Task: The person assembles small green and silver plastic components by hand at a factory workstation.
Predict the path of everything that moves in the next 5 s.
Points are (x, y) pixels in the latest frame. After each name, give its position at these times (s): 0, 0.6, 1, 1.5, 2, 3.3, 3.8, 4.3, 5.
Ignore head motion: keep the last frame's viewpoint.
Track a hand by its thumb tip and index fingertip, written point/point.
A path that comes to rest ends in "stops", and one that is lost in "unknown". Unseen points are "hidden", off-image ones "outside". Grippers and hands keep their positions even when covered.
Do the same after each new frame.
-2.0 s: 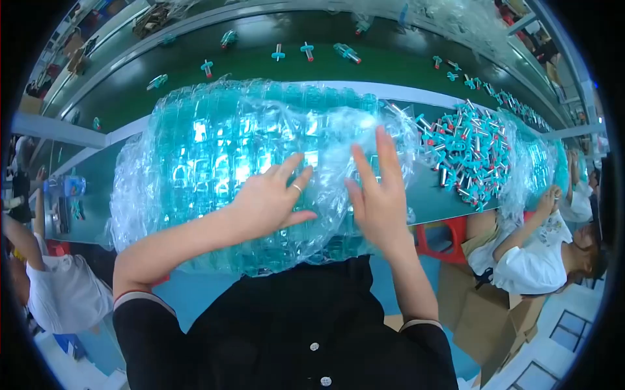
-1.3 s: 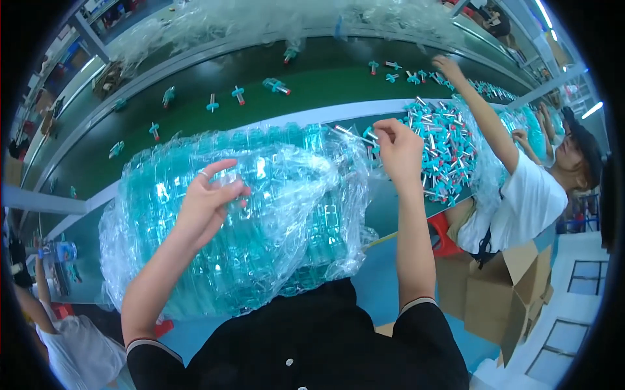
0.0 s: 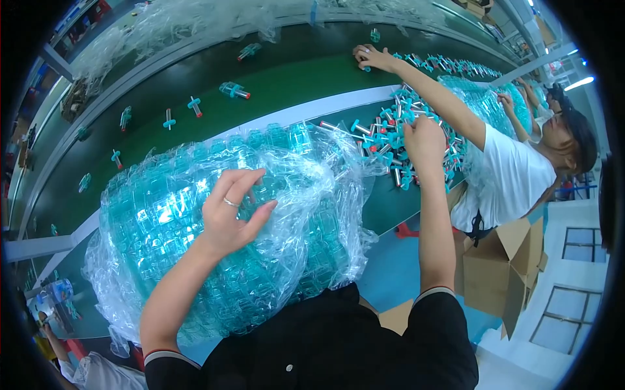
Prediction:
clear teal plastic shell: (250, 195) (279, 193) (281, 196) (278, 194) (275, 193) (267, 191) (283, 92) stops
silver rod with teal collar and red tip: hidden (303, 186) (302, 190) (294, 190) (290, 188) (286, 184) (275, 97) stops
clear teal plastic shell: hidden hidden hidden hidden hidden hidden hidden (247, 267) (254, 224)
left hand: (269, 201)/(264, 172) (278, 210)/(274, 178) (279, 210)/(276, 179) (279, 211)/(272, 180) (279, 210)/(273, 179) (267, 212)/(269, 175) (241, 267)/(227, 253) (261, 283)/(245, 259) (265, 239)/(260, 209)
right hand: (404, 125)/(416, 130) (307, 194)/(306, 182) (303, 196)/(303, 187) (294, 197)/(294, 189) (297, 196)/(295, 189) (294, 186)/(292, 180) (269, 166)/(271, 141) (365, 129)/(366, 122) (297, 214)/(291, 203)

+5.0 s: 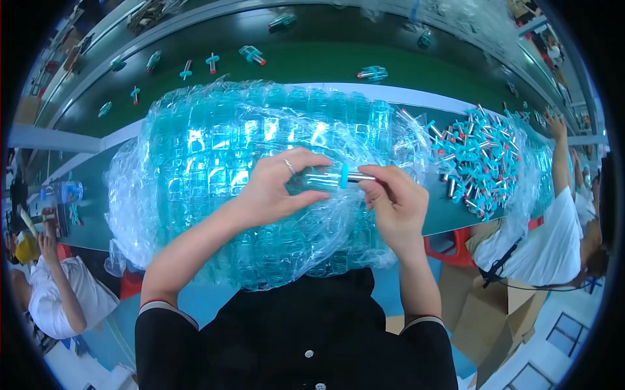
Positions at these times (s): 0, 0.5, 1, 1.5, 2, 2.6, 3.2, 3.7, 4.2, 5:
clear teal plastic shell: (316, 179) (306, 172) (306, 181) (301, 181) (307, 186) (304, 189) (303, 190) (383, 88) (365, 54) (365, 54)
silver rod with teal collar and red tip: (348, 176) (372, 167) (341, 182) (338, 185) (332, 193) (330, 192) (329, 195) (398, 89) (394, 56) (394, 56)
clear teal plastic shell: hidden hidden hidden hidden hidden hidden hidden hidden (227, 162) (289, 156)
left hand: (321, 198)/(329, 166) (325, 192)/(325, 159) (325, 200)/(326, 167) (322, 203)/(327, 168) (323, 208)/(328, 175) (323, 210)/(329, 177) (321, 212)/(328, 180) (231, 125)/(232, 99) (231, 168)/(223, 160) (301, 175)/(304, 135)
right hand: (365, 184)/(364, 171) (379, 175)/(380, 166) (351, 183)/(351, 175) (348, 192)/(348, 182) (353, 195)/(346, 189) (346, 193)/(342, 188) (342, 199)/(340, 192) (407, 92)/(403, 93) (299, 153)/(287, 131) (403, 105)/(405, 100)

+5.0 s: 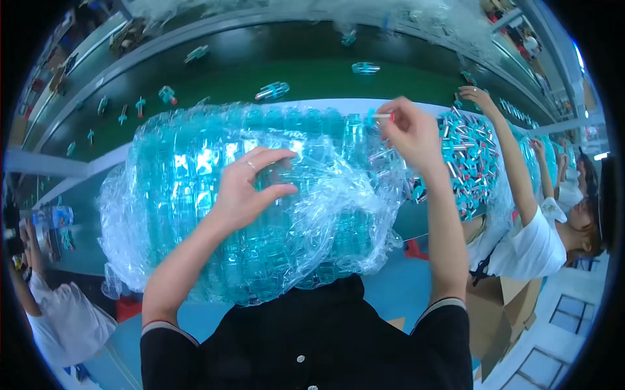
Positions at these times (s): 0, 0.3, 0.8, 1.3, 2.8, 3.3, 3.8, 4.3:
clear teal plastic shell: (278, 173) (305, 182) (308, 190) (302, 191) (390, 65) stops
silver rod with teal collar and red tip: (377, 117) (328, 178) (324, 186) (318, 187) (394, 75) stops
left hand: (291, 190)/(292, 153) (307, 201)/(310, 162) (309, 205)/(312, 170) (307, 207)/(310, 174) (255, 216)/(259, 178) (235, 223)/(266, 200) (229, 226)/(250, 207) (177, 204)/(167, 184)
right hand: (386, 119)/(388, 113) (334, 186)/(333, 173) (325, 192)/(324, 184) (328, 192)/(324, 183) (295, 167)/(293, 139) (288, 176)/(280, 154) (285, 176)/(278, 154) (327, 143)/(321, 124)

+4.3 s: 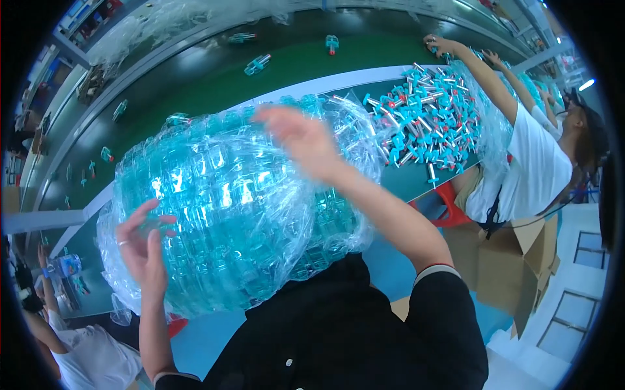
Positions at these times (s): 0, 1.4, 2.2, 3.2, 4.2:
clear teal plastic shell: (153, 225) (285, 176) (277, 187) (330, 70) (244, 26)
silver rod with teal collar and red tip: hidden (297, 169) (288, 181) (338, 69) (239, 30)
left hand: (154, 230)/(139, 214) (275, 194)/(267, 163) (272, 202)/(267, 170) (257, 252)/(244, 213) (258, 305)/(272, 293)
right hand: (270, 132)/(260, 117) (295, 177)/(293, 167) (293, 183)/(283, 175) (338, 67)/(335, 62) (270, 187)/(265, 163)

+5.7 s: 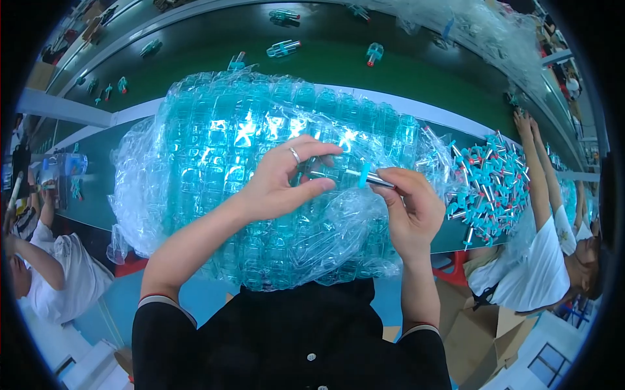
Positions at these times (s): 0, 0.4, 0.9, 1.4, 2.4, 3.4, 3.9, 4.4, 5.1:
clear teal plastic shell: (324, 171) (326, 184) (324, 186) (320, 187) (317, 187) (316, 195) (318, 191) (401, 80) (361, 16)
silver rod with teal collar and red tip: (369, 177) (350, 185) (349, 189) (343, 190) (338, 188) (337, 201) (341, 196) (415, 89) (354, 13)
left hand: (327, 186)/(339, 153) (335, 202)/(345, 171) (334, 207)/(347, 173) (333, 207)/(346, 174) (333, 207)/(347, 174) (329, 219)/(348, 176) (329, 207)/(349, 185) (291, 243)/(297, 209) (228, 288)/(228, 273)
right hand: (380, 188)/(383, 175) (367, 192)/(365, 185) (366, 197)/(365, 190) (360, 195)/(357, 191) (358, 197)/(356, 191) (337, 212)/(346, 197) (339, 203)/(353, 199) (411, 102)/(419, 93) (309, 215)/(309, 182)

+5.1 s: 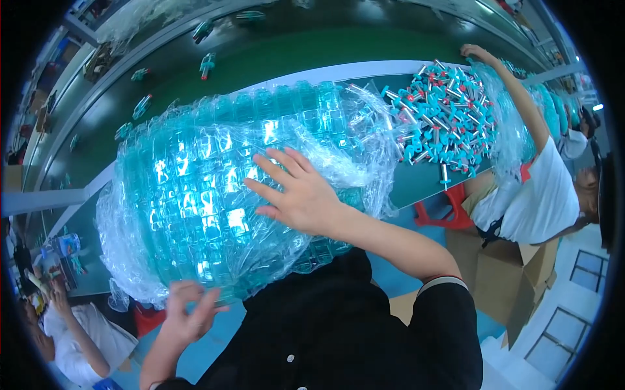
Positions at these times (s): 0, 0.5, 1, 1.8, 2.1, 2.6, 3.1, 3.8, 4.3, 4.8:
clear teal plastic shell: (200, 302) (232, 166) (275, 168) (274, 179) (266, 180) (265, 180) (263, 183) (297, 42) (297, 42) hidden
silver rod with teal collar and red tip: hidden hidden (306, 159) (277, 172) (269, 173) (274, 172) (271, 174) (304, 48) (304, 48) hidden
clear teal plastic shell: hidden hidden hidden hidden hidden hidden hidden hidden (174, 279) (235, 176)
left hand: (217, 303)/(208, 289) (234, 184)/(241, 150) (278, 187)/(277, 150) (282, 192)/(282, 159) (280, 190)/(278, 156) (281, 192)/(281, 158) (282, 192)/(281, 159) (216, 216)/(207, 182) (196, 274)/(174, 260) (247, 193)/(245, 156)
right hand: (262, 212)/(248, 182) (434, 124)/(433, 118) (333, 162)/(328, 150) (303, 175)/(297, 168) (296, 175)/(292, 168) (301, 173)/(299, 166) (295, 175)/(294, 170) (281, 131)/(280, 101) (254, 169)/(243, 150) (387, 101)/(391, 95)

